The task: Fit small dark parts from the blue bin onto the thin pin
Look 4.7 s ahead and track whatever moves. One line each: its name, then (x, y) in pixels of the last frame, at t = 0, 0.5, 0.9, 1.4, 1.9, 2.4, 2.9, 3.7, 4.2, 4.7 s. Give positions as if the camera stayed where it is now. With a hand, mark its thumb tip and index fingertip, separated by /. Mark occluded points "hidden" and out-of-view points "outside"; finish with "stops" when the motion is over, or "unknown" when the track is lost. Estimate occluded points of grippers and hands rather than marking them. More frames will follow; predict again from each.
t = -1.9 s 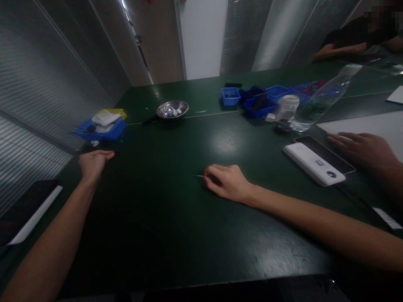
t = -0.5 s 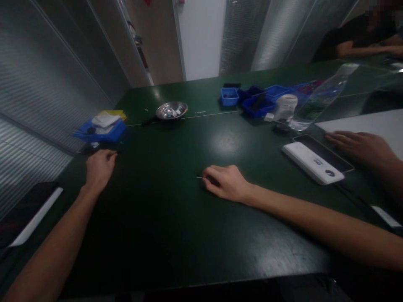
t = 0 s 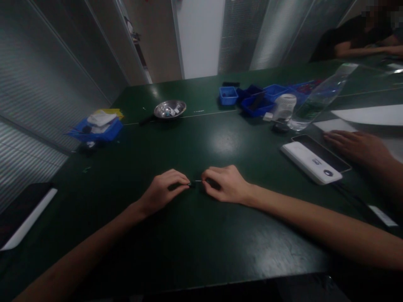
small dark part: (192, 184) (189, 185) (192, 188) (186, 186) (120, 155) (116, 157) stops
left hand: (186, 188)/(191, 185) (187, 190)/(192, 177) (189, 194)/(196, 179) (178, 188)/(189, 174) (118, 160)/(116, 149) (106, 161)/(103, 161) (106, 155)/(103, 153) (110, 157)/(106, 153) (106, 156)/(103, 155) (105, 157)/(101, 156)

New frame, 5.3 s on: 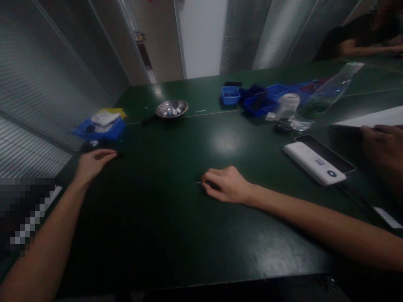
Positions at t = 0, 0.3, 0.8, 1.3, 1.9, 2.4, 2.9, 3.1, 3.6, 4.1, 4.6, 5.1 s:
small dark part: (120, 155) (120, 155) (120, 155) (120, 154) (120, 152) (174, 166) (191, 184) (191, 185) (193, 187) (154, 158) (117, 154) (117, 155)
left hand: (116, 156)/(113, 154) (117, 157)/(114, 154) (117, 156)/(114, 154) (120, 158)/(119, 156) (119, 156)/(121, 152) (168, 170)/(173, 160) (187, 189)/(193, 170) (188, 190)/(194, 170) (189, 194)/(198, 173) (150, 162)/(152, 148) (113, 160)/(110, 150) (107, 161)/(106, 159)

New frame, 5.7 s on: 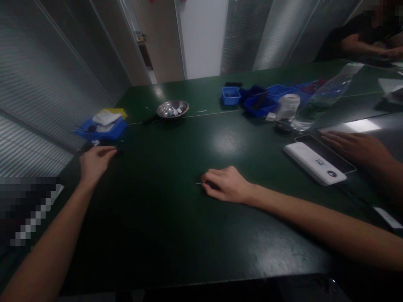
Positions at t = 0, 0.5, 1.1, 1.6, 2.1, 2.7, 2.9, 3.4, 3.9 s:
small dark part: (118, 154) (118, 154) (118, 154) (120, 150) (121, 150) (190, 182) (190, 181) (194, 184) (192, 187)
left hand: (116, 152)/(113, 148) (119, 154)/(115, 150) (118, 152)/(113, 151) (120, 155)/(118, 156) (120, 155)/(118, 154) (184, 186)/(189, 182) (185, 187)/(189, 179) (191, 191)/(196, 182) (186, 192)/(194, 183)

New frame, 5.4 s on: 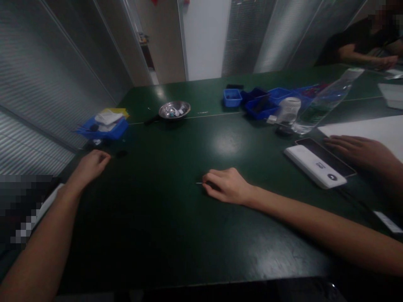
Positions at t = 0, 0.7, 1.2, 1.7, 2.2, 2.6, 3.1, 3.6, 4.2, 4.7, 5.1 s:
small dark part: (122, 154) (122, 154) (122, 154) (122, 154) (122, 154) (124, 152) (125, 152) (125, 151) (180, 169) (193, 187) (195, 188)
left hand: (110, 160)/(109, 159) (112, 154)/(109, 150) (119, 152)/(113, 149) (123, 153)/(118, 149) (123, 154)/(117, 152) (124, 156)/(122, 154) (128, 156)/(122, 156) (126, 156)/(124, 151) (173, 174)/(176, 171) (187, 191)/(188, 187) (190, 192)/(192, 187)

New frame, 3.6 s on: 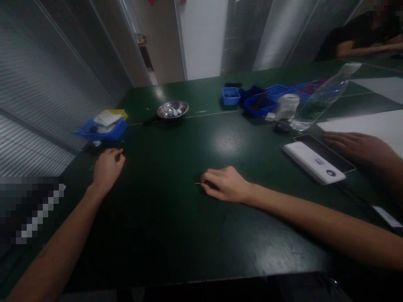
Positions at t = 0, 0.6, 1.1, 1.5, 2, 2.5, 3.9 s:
small dark part: (124, 152) (178, 168) (191, 186) (193, 186) (195, 182) (193, 174) (121, 153)
thin metal pin: (198, 183) (198, 182) (199, 184) (198, 185) (199, 177) (202, 170) (202, 172)
left hand: (125, 157)/(123, 152) (171, 173)/(174, 170) (185, 189)/(186, 186) (188, 191)/(190, 186) (191, 192)/(193, 176) (188, 184)/(193, 178) (110, 156)/(108, 156)
right hand: (206, 188)/(205, 185) (206, 186)/(205, 184) (207, 187)/(207, 185) (206, 188)/(204, 186) (206, 181)/(205, 178) (208, 174)/(208, 173) (207, 176)/(207, 174)

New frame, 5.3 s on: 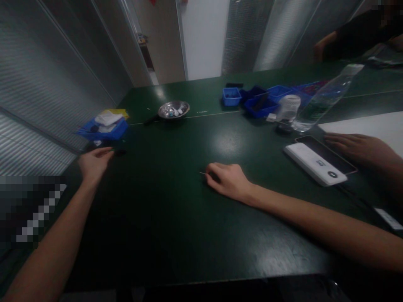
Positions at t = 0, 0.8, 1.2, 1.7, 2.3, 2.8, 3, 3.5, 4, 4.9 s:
small dark part: (121, 153) (121, 153) (121, 153) (124, 151) (129, 150) (133, 148) (173, 161) (190, 180) (193, 183) (125, 154)
thin metal pin: (203, 173) (203, 173) (203, 173) (203, 173) (203, 173) (202, 174) (201, 175) (200, 180) stops
left hand: (114, 154)/(109, 150) (121, 153)/(116, 150) (122, 153)/(118, 150) (123, 157)/(121, 153) (126, 154)/(121, 155) (132, 153)/(133, 150) (168, 166)/(172, 163) (187, 185)/(193, 173) (190, 189)/(197, 172) (123, 156)/(121, 146)
right hand: (208, 177)/(209, 175) (208, 177)/(209, 175) (208, 177)/(209, 175) (208, 176)/(209, 174) (208, 176)/(208, 174) (208, 177)/(208, 175) (208, 179)/(207, 177) (207, 184)/(206, 183) (204, 186)/(202, 182) (206, 185)/(204, 181)

